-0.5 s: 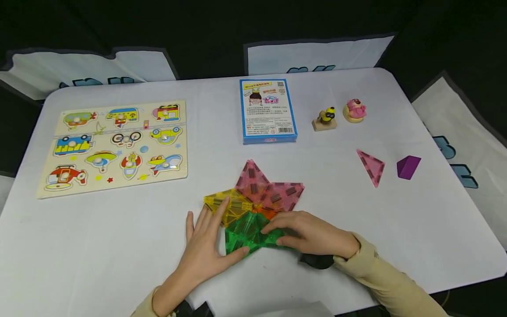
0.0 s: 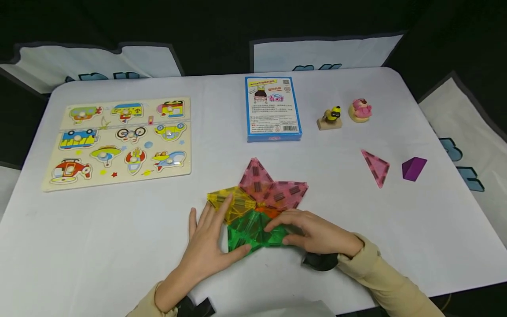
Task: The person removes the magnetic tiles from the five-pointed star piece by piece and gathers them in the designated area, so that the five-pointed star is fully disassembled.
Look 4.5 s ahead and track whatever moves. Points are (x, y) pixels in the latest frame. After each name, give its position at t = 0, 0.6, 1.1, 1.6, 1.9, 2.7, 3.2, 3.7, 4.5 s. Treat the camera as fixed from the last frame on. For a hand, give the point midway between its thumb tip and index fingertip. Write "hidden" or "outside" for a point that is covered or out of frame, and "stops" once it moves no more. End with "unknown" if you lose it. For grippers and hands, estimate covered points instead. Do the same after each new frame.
green triangular magnetic tile: (275, 233) (294, 225) (348, 166) (342, 168) stops
orange triangular magnetic tile: (270, 211) (270, 211) (270, 211) (270, 211) (270, 211) (271, 227) (313, 174) (306, 169) (306, 169)
right hand: (268, 235) (291, 218) (341, 165) (319, 171) (265, 220) (270, 225) (313, 172) (308, 167) (250, 228)

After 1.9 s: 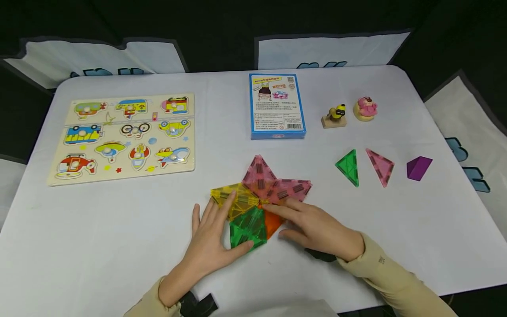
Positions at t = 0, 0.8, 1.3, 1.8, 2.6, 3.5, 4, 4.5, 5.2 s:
orange triangular magnetic tile: (273, 223) (276, 225) (318, 172) (310, 168) stops
green triangular magnetic tile: (257, 231) (257, 231) (257, 231) (257, 231) (257, 231) (304, 228) (401, 211) (406, 213) (406, 213)
right hand: (269, 218) (274, 222) (317, 170) (312, 166) (254, 225) (311, 214) (397, 192) (352, 184) (238, 229)

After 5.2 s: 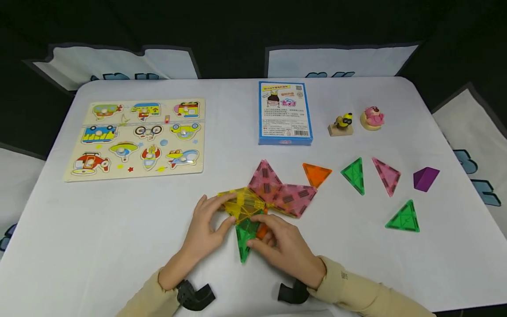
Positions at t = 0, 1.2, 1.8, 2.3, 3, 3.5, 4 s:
green triangular magnetic tile: (246, 233) (357, 225) (364, 224) stops
orange triangular magnetic tile: (263, 230) (263, 230) (263, 230) (259, 229) (313, 230) (320, 233) hidden
right hand: (243, 231) (352, 216) (330, 216) (255, 230) (311, 229) (315, 229) (260, 207)

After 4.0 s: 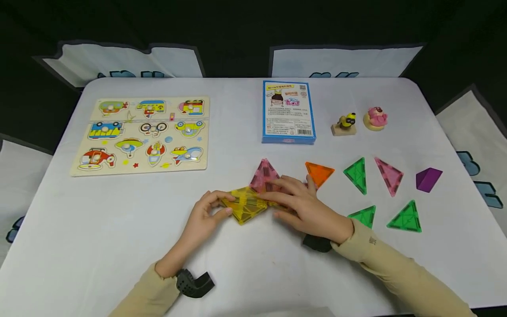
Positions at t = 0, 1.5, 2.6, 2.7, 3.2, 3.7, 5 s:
yellow triangular magnetic tile: (241, 209) (231, 165) (235, 160) stops
yellow triangular magnetic tile: (248, 194) (248, 194) (243, 199) (243, 199) (213, 187) (220, 195) (209, 194)
purple triangular magnetic tile: hidden (250, 211) (250, 211) (250, 211) (250, 211) (250, 211) (163, 196)
left hand: (228, 204) (215, 165) (228, 200) (227, 200) (199, 187) (226, 201) (151, 200)

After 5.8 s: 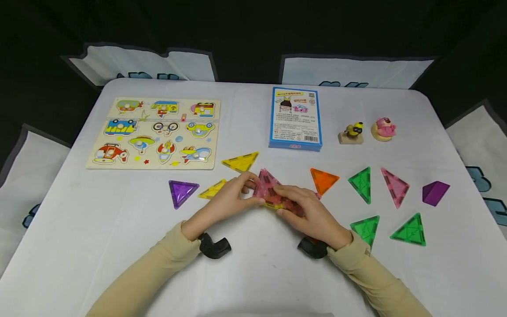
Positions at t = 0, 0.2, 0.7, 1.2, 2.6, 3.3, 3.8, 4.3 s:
pink triangular magnetic tile: (261, 187) (261, 186) (257, 192) (212, 208) (157, 222) stops
pink triangular magnetic tile: (271, 182) (271, 182) (271, 182) (271, 182) (267, 201) (265, 202) (266, 201) (264, 208)
left hand: (255, 190) (256, 194) (252, 194) (203, 210) (256, 199) (254, 198) (252, 199) (251, 201)
right hand: (270, 201) (269, 201) (267, 206) (265, 207) (268, 208) (286, 206) stops

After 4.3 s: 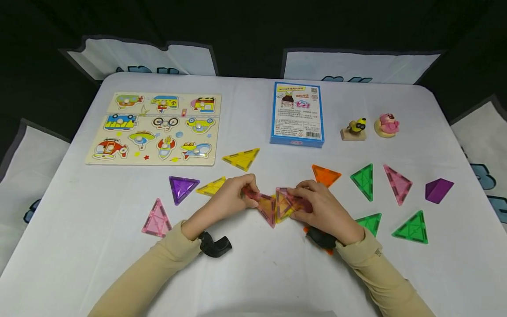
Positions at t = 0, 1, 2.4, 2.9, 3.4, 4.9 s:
pink triangular magnetic tile: (265, 206) (265, 201) (265, 203) (267, 205) (235, 223) (220, 239)
yellow triangular magnetic tile: (266, 204) (266, 204) (266, 204) (266, 204) (266, 204) (260, 186)
left hand: (252, 198) (252, 196) (252, 197) (251, 198) (221, 212) (250, 182)

